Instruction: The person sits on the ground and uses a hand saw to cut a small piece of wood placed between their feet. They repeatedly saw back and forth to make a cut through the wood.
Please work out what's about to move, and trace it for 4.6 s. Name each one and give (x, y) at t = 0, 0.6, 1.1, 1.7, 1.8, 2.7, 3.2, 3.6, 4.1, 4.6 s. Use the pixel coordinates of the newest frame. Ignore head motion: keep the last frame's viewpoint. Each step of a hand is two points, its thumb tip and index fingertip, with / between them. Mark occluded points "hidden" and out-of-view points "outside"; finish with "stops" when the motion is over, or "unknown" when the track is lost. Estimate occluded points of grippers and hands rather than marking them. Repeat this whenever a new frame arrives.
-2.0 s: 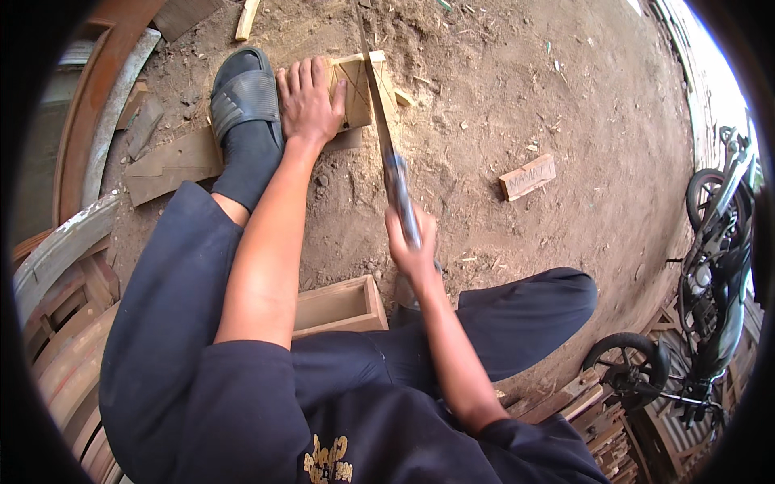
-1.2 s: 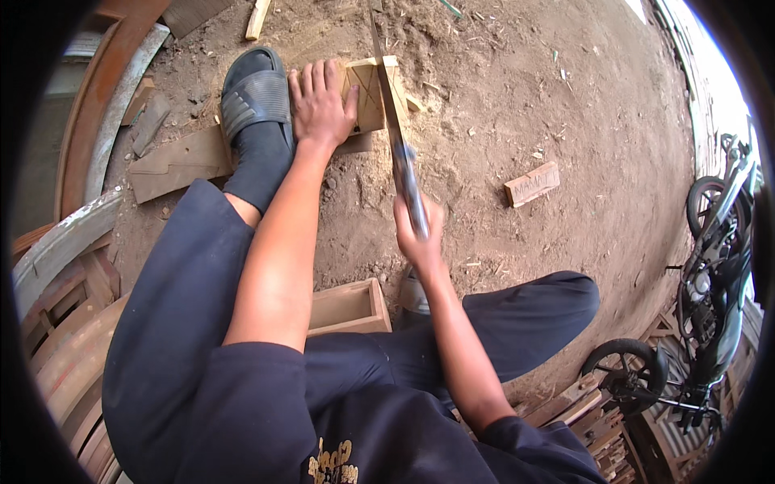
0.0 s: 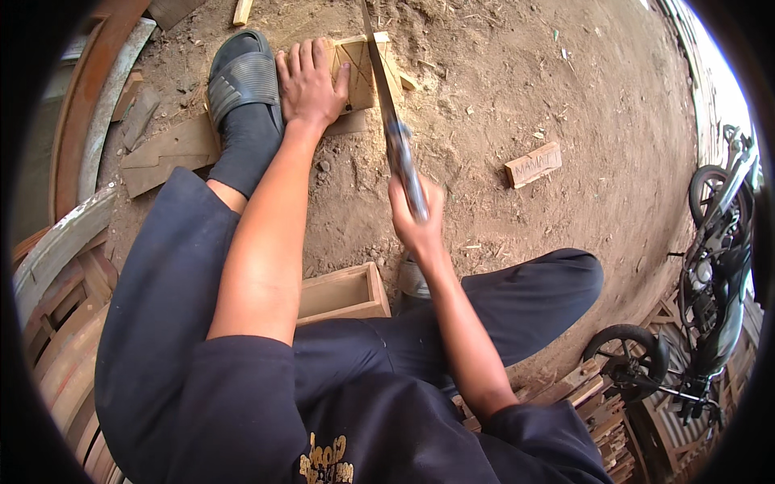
hand saw: (391, 123) (410, 173) (428, 190) (567, 129) (555, 114) (501, 145) (420, 238) (405, 177) (414, 149) (401, 158)
pale wooden board with saw cuts: (346, 75) (345, 73) (338, 63) (335, 67) (334, 67) (346, 60) (345, 57) (342, 64) (337, 65) (334, 68)
left hand: (345, 64)/(316, 38) (345, 62)/(316, 36) (336, 55)/(305, 30) (332, 61)/(306, 36) (331, 63)/(305, 39) (362, 69)/(312, 30) (355, 96)/(321, 26) (349, 103)/(320, 31) (344, 117)/(324, 31) (326, 108)/(337, 33)
right hand: (392, 183)/(394, 196) (417, 250)/(418, 254) (443, 280)/(450, 287) (555, 229)/(556, 197) (550, 223)/(548, 197) (485, 242)/(482, 257) (420, 328)/(422, 336) (405, 261)/(411, 277) (402, 225)/(406, 241) (395, 228)/(400, 243)

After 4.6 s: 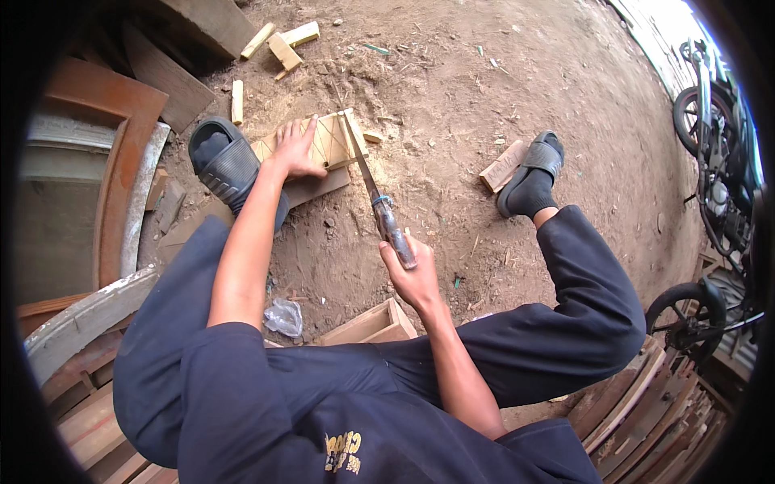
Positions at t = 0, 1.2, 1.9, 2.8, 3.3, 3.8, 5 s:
hand saw: (373, 188) (362, 171) (355, 136) (363, 167) (366, 167) (362, 197) (353, 153)
pale wooden board with saw cuts: (317, 143) (304, 143) (319, 130) stops
left hand: (320, 176)/(312, 115) (328, 151)/(323, 135) (336, 130)/(319, 119) stops
right hand: (384, 243)/(393, 257) (376, 236)/(388, 252) (374, 186)/(382, 205) (375, 228)/(384, 246) (386, 227)/(396, 248) (380, 265)/(391, 278) (367, 213)/(376, 233)

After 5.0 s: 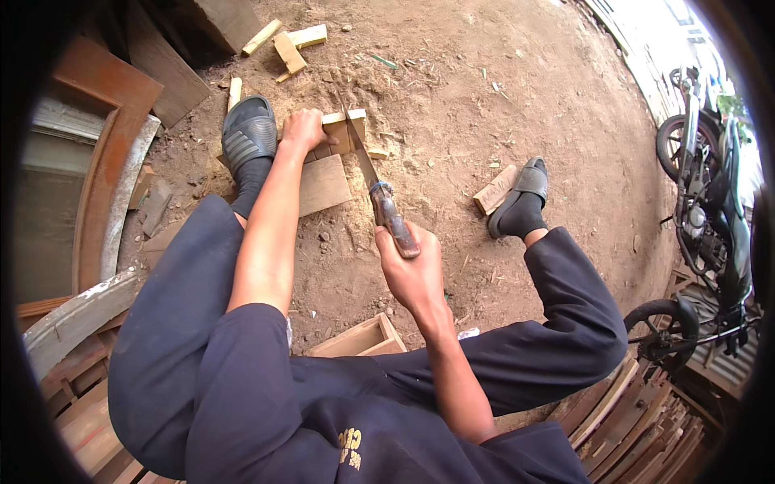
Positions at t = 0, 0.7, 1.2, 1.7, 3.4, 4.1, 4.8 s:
hand saw: (371, 175) (374, 182) (366, 120) (360, 132) (382, 212) (399, 238) (393, 230)
right hand: (382, 238)/(388, 258) (385, 243)/(392, 259) (374, 174)/(382, 192) (367, 172)/(374, 189) (388, 271)/(391, 286) (406, 293)/(414, 308) (407, 294)/(414, 310)

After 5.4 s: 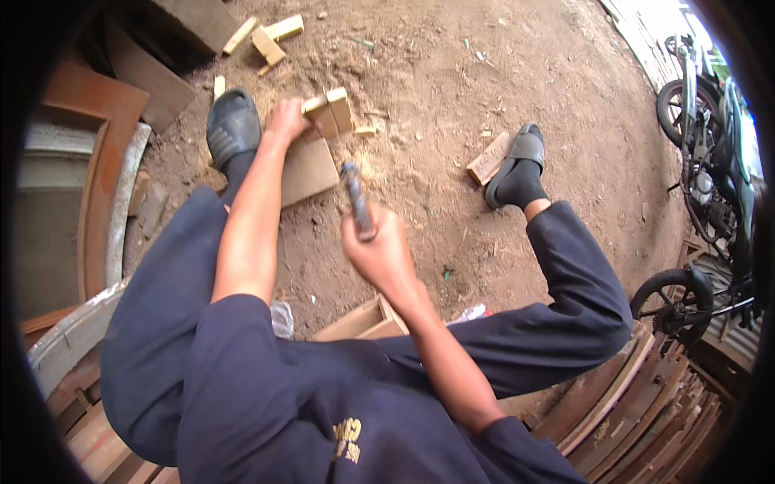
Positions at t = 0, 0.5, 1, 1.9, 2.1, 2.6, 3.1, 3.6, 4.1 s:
hand saw: (346, 163) (372, 204) (375, 233) (350, 167) (363, 183) (360, 181) (360, 185) (354, 164) (374, 229)
right hand: (356, 228)/(369, 248) (376, 265)/(389, 284) (380, 289)/(389, 303) (358, 230)/(370, 253) (368, 242)/(377, 261) (363, 237)/(373, 256) (370, 249)/(378, 261) (349, 219)/(364, 244) (380, 289)/(389, 304)

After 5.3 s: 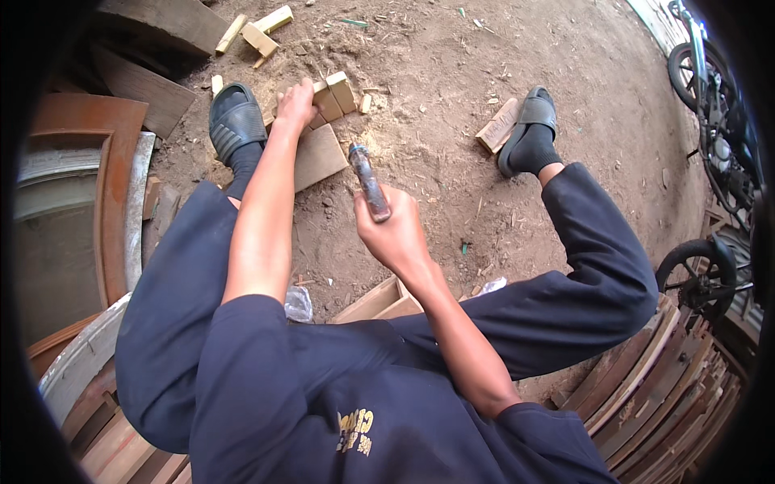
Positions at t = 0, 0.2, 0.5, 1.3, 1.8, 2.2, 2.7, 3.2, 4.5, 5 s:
hand saw: (354, 145) (381, 192) (358, 165) (349, 164) (386, 202) (384, 207) (358, 148) (348, 133) (384, 203) (391, 201)
right hand: (364, 210)/(374, 224) (396, 249)/(405, 264) (379, 228)/(390, 239) (371, 223)/(377, 236) (396, 253)/(400, 260) (393, 260)/(402, 270) (362, 212)/(369, 222) (361, 200)/(371, 213) (395, 258)/(401, 264) (403, 255)/(409, 263)

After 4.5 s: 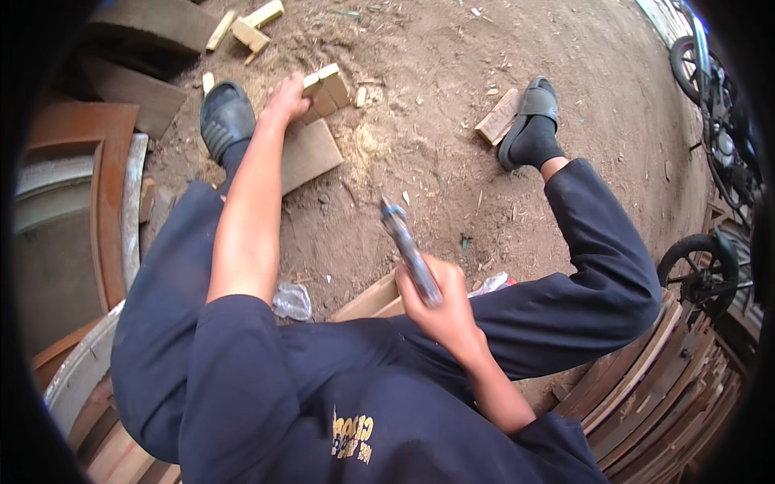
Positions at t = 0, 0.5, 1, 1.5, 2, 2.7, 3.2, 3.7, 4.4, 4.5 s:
hand saw: (381, 200) (388, 197) (359, 141) (348, 152) (380, 183) (358, 132) (370, 131) (359, 157) (358, 168) (358, 166)
pale wooden board with saw cuts: (311, 99) (312, 94) (314, 95) (311, 99) (313, 97) (309, 94) (301, 92) (294, 118) (313, 125) (313, 123)
left hand: (308, 106)/(294, 83) (310, 98)/(295, 80) (311, 100)/(297, 80) (314, 102)/(298, 80) (315, 100)/(298, 78) (313, 91)/(297, 79) (309, 67)/(285, 75) (295, 79)/(288, 86) (313, 75)/(305, 90) (311, 73)/(304, 91)
right hand: (393, 258)/(400, 264) (402, 254)/(409, 263) (381, 217)/(393, 230) (377, 217)/(389, 235) (400, 236)/(412, 253) (388, 186)/(396, 204) (397, 191)/(406, 206) (388, 214)/(401, 233) (381, 228)/(394, 248) (383, 227)/(393, 246)

